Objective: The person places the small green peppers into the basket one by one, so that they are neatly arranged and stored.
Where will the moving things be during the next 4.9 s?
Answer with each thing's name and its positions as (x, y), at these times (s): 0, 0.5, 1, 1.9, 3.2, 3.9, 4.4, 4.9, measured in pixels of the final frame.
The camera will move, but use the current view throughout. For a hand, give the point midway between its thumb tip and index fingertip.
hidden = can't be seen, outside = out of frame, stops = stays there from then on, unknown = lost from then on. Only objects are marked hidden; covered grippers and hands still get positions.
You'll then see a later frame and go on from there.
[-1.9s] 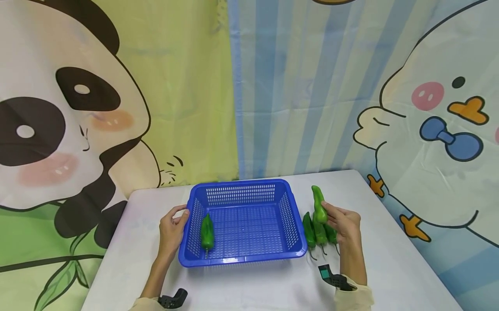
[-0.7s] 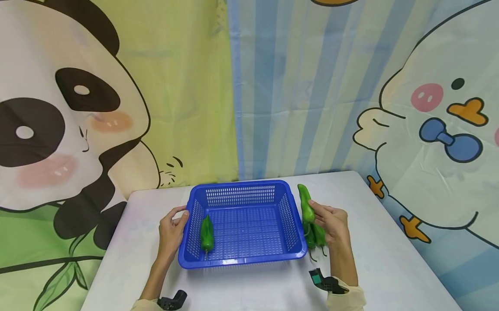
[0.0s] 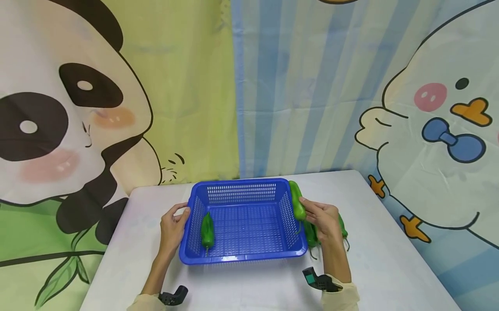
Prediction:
light green pepper: (297, 201) (288, 201) (279, 202) (263, 206) (233, 214) (223, 218) (218, 222) (217, 225)
right hand: (302, 201) (291, 201) (283, 202) (266, 206) (233, 214) (223, 217) (218, 223) (218, 223)

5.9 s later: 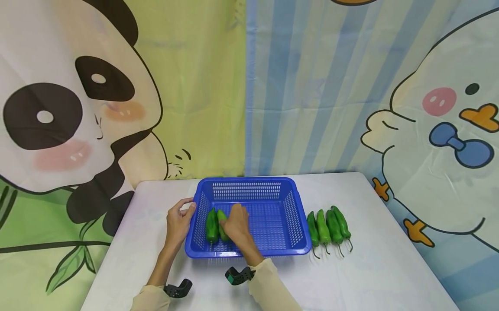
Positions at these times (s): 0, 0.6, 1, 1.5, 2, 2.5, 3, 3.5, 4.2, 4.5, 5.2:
right hand: (222, 219) (230, 216) (239, 215) (251, 209) (265, 205) (282, 202) (305, 202) (330, 206) (345, 217) (345, 221) (344, 221)

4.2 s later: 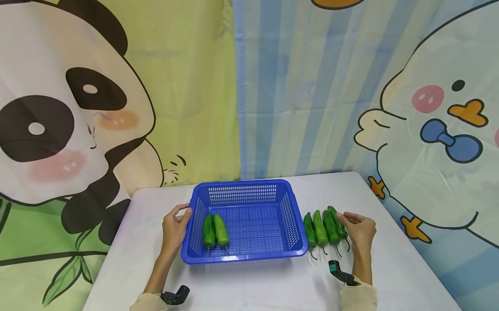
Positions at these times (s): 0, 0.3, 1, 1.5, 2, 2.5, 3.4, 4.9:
slender green pepper: (338, 222) (337, 221) (337, 219) (339, 219) (341, 219) (345, 219) (343, 215) (335, 211)
right hand: (342, 217) (342, 221) (341, 221) (344, 221) (347, 222) (351, 221) (350, 218) (343, 214)

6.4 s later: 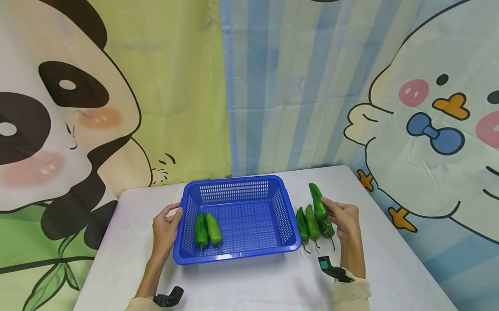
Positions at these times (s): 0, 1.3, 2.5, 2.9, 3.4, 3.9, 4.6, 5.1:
slender green pepper: (318, 201) (294, 198) (253, 204) (242, 208) (234, 212) (228, 218) (222, 224) (222, 225)
right hand: (324, 202) (299, 197) (256, 203) (245, 206) (236, 210) (228, 216) (223, 218) (223, 221)

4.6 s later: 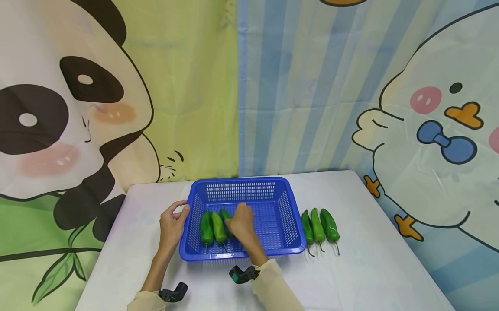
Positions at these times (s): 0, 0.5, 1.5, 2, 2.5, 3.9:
right hand: (228, 218) (228, 220) (236, 217) (248, 211) (261, 206) (323, 211)

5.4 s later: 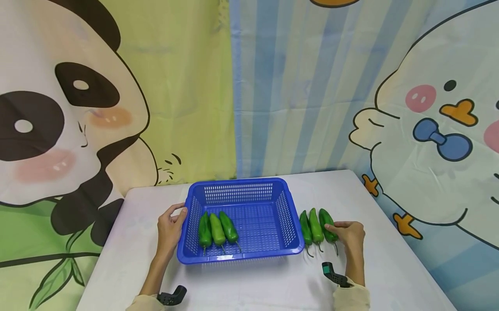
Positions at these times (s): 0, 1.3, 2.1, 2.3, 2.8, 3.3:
plump dark green pepper: (327, 225) (329, 222) (329, 218) (328, 216) (325, 211) (318, 206)
right hand: (331, 228) (331, 225) (332, 219) (331, 216) (328, 213) (321, 208)

